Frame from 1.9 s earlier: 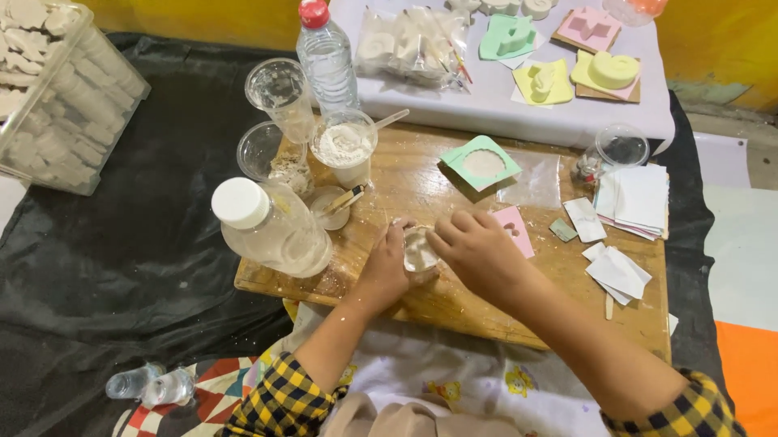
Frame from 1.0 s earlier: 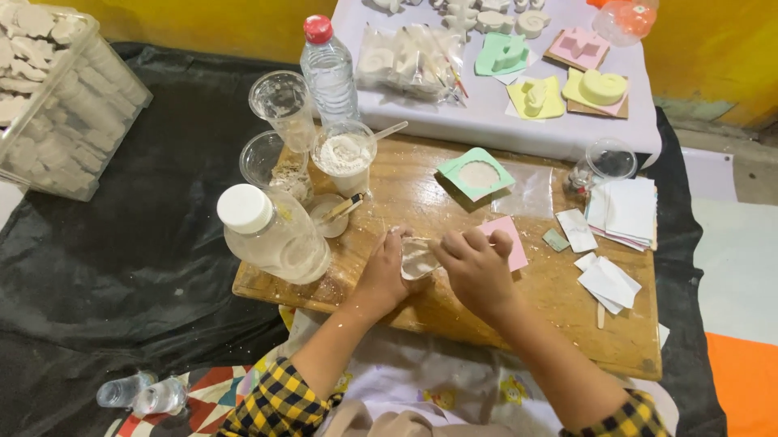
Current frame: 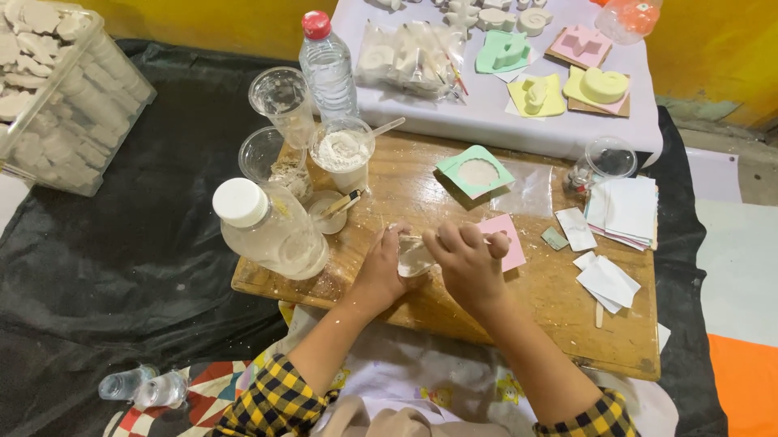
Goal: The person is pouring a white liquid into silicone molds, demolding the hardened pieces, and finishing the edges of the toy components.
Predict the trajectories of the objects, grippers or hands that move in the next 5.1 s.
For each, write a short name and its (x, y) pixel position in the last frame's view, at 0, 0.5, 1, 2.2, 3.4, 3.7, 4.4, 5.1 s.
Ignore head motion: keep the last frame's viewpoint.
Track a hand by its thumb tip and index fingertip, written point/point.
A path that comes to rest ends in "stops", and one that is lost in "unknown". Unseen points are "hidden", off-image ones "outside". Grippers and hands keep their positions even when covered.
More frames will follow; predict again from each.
small plaster mixing cup: (415, 256) (413, 256) (416, 256) (417, 257) (415, 258) (417, 259) (469, 248) (481, 243)
black-handled stirring spatula: (418, 239) (415, 241) (420, 239) (430, 243) (419, 240) (436, 256) (476, 230) (486, 227)
left hand: (428, 279)/(407, 234) (430, 279)/(408, 232) (432, 280)/(408, 232) (434, 283)/(409, 234) (429, 282)/(408, 235) (433, 282)/(410, 235) (475, 280)/(463, 221) (478, 275)/(470, 221)
right hand: (456, 243)/(440, 244) (449, 243)/(434, 249) (459, 238)/(445, 246) (454, 263)/(446, 263) (449, 240)/(441, 255) (458, 258)/(450, 270) (496, 225)/(485, 229) (521, 225)/(502, 225)

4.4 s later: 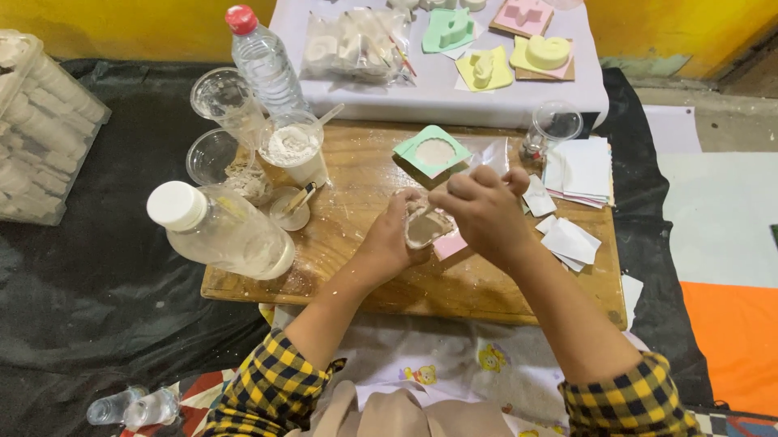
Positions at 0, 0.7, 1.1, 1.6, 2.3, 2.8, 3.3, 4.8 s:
small plaster mixing cup: (427, 226) (437, 219) (440, 216) (443, 216) (446, 215) stops
black-handled stirring spatula: (432, 208) (443, 203) (444, 200) (451, 208) (457, 213) (460, 215) (461, 214) (471, 217)
left hand: (435, 255)/(419, 200) (437, 250)/(424, 199) (437, 244)/(428, 194) (423, 238)/(428, 199) (423, 234)/(434, 197) (420, 235)/(433, 194) (421, 236)/(435, 197) (417, 223)/(434, 191)
right hand: (449, 200)/(439, 205) (475, 197)/(456, 199) (468, 199)/(452, 207) (478, 204)/(460, 206) (486, 208)/(464, 209) (487, 211)/(469, 215) (493, 215)/(475, 214) (503, 218)/(490, 215)

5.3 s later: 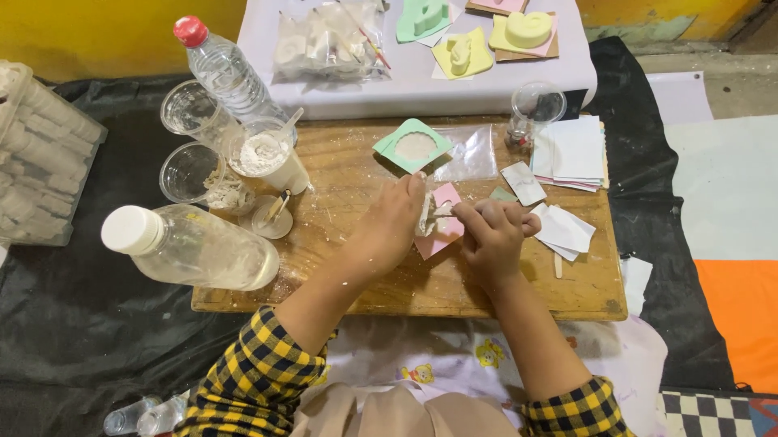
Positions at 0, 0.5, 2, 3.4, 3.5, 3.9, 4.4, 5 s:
small plaster mixing cup: (425, 212) (422, 207) (417, 209) (381, 233) (377, 234) (348, 205) (337, 204) (338, 205)
black-handled stirring spatula: (445, 214) (451, 212) (452, 213) (445, 210) (418, 219) (343, 189) stops
left hand: (395, 225)/(414, 186) (391, 215)/(408, 184) (386, 225)/(402, 184) (400, 247)/(369, 211) (398, 247)/(365, 212) (376, 224)/(335, 190) (360, 222)/(307, 192) (406, 252)/(389, 220)
right hand: (470, 216)/(451, 213) (484, 214)/(468, 210) (487, 213)/(468, 208) (482, 205)/(467, 209) (454, 216)/(442, 217) (411, 187)/(408, 152) (475, 201)/(471, 192) (460, 213)/(451, 205)

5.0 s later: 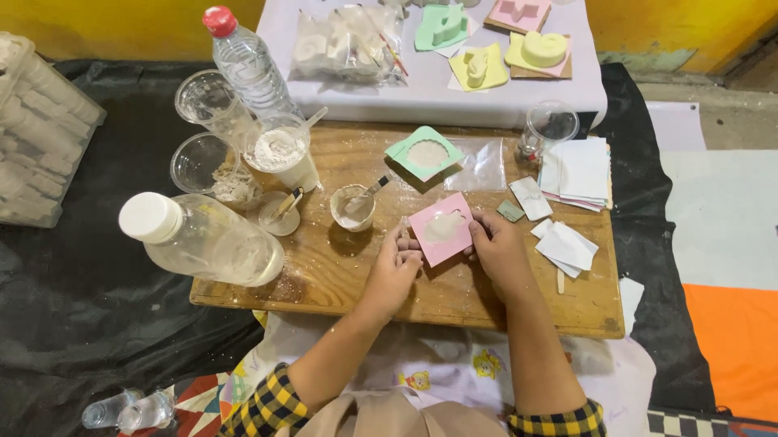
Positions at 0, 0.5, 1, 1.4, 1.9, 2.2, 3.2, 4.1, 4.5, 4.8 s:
pink square silicone mold: (442, 228) (439, 228) (441, 230) (442, 231) (444, 226) (464, 195) stops
white paper card: hidden hidden hidden hidden hidden (580, 167) (580, 163) (569, 168) (580, 170) (632, 144)
left hand: (419, 259)/(402, 225) (410, 248)/(410, 223) (415, 248)/(421, 227) (416, 252)/(420, 227) (421, 246)/(421, 221) (447, 216)/(443, 191) (415, 247)/(422, 228) stops
right hand: (475, 224)/(465, 215) (472, 222)/(465, 213) (476, 227)/(463, 215) (479, 230)/(467, 216) (477, 231)/(467, 211) (496, 202)/(489, 184) (566, 186)/(590, 176) (575, 189)/(577, 183) (599, 161)/(601, 177) (662, 130)/(677, 147)

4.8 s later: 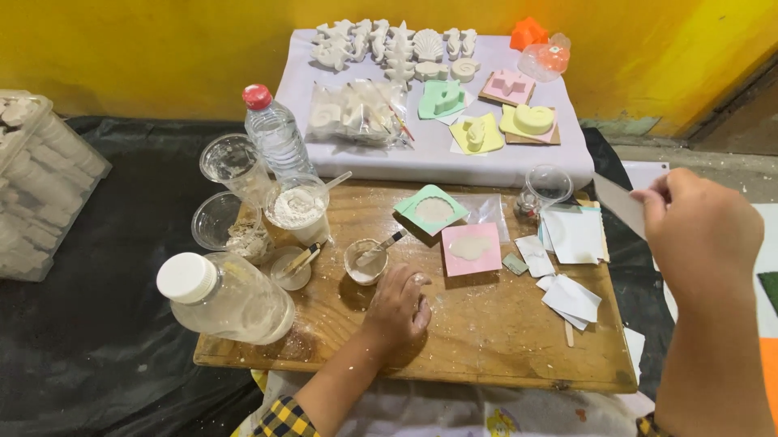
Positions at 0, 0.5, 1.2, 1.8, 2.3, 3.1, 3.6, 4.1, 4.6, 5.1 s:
white paper card: (621, 204) (426, 197) stops
yellow and pink silicone mold: (529, 121) (529, 121) (529, 121) (529, 121) (526, 115) (573, 91) (400, 298) (423, 304) (419, 294) (421, 293)
brown cardboard square: (532, 137) (532, 137) (532, 137) (532, 137) (524, 131) (600, 124) (436, 298) (637, 210) (567, 201) (575, 217)
left hand: (422, 303)/(427, 285) (421, 300)/(429, 284) (421, 300)/(427, 282) (424, 297)/(428, 280) (421, 295)/(425, 279) (432, 311)/(437, 292) (404, 270)/(422, 291) (406, 292)/(440, 272) (404, 295)/(420, 277) (414, 295)/(427, 254)
right hand: (645, 192)/(661, 207) (450, 205)/(455, 207) (435, 220)/(444, 218) (543, 142)/(542, 108) (543, 136)/(549, 125) (657, 120)/(636, 121) (470, 278)/(453, 279) (673, 217)/(677, 208) (558, 209)/(563, 232) (447, 202)/(465, 191)

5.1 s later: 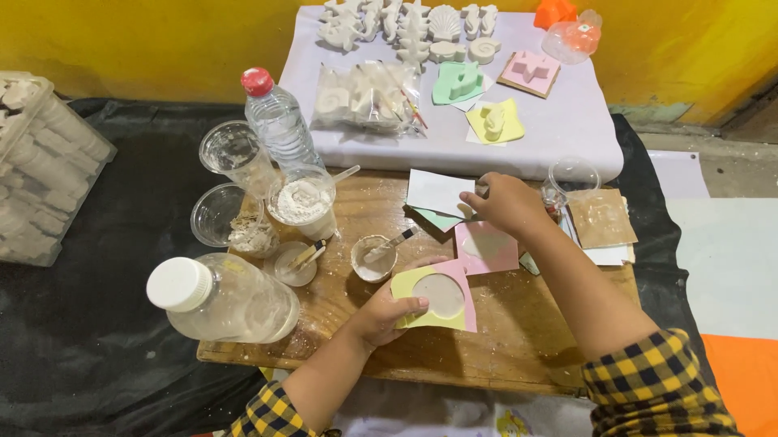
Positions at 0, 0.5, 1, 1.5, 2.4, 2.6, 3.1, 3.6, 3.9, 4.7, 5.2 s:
pink square silicone mold: (486, 246) (486, 246) (486, 246) (486, 246) (486, 246) (486, 246) (486, 246) (492, 247) (464, 235) (434, 195) (434, 195)
green silicone mold with round cavity: (442, 217) (444, 220) (444, 219) (443, 214) (618, 90) (565, 122) (579, 124) stops
white paper card: (440, 193) (436, 195) (435, 193) (437, 198) (600, 96) (569, 112) (571, 106) stops
yellow and pink silicone mold: (434, 297) (435, 298) (436, 299) (437, 298) (436, 288) (437, 291) (438, 297) (444, 315) (446, 316) (450, 332) (449, 341)
small clear plastic bag: (504, 206) (504, 206) (504, 206) (504, 206) (504, 206) (504, 206) (504, 206) (504, 206) (504, 206) (475, 210) (484, 211)
left hand: (427, 301)/(441, 255) (427, 303)/(441, 257) (428, 304)/(444, 258) (429, 305)/(444, 259) (423, 297)/(434, 271) (425, 301)/(438, 273) (426, 305)/(441, 278) (431, 319)/(449, 295) (433, 319)/(451, 292) (438, 336)/(474, 301) (437, 342)/(470, 312)
right hand: (464, 199)/(483, 186) (455, 207)/(468, 197) (460, 187)/(467, 187) (447, 209)/(470, 200) (621, 102)/(627, 97) (579, 140)/(581, 132) (581, 162)/(572, 174) (524, 253)/(518, 237) (492, 247)/(484, 230) (473, 218)/(469, 222) (401, 264)/(381, 251)

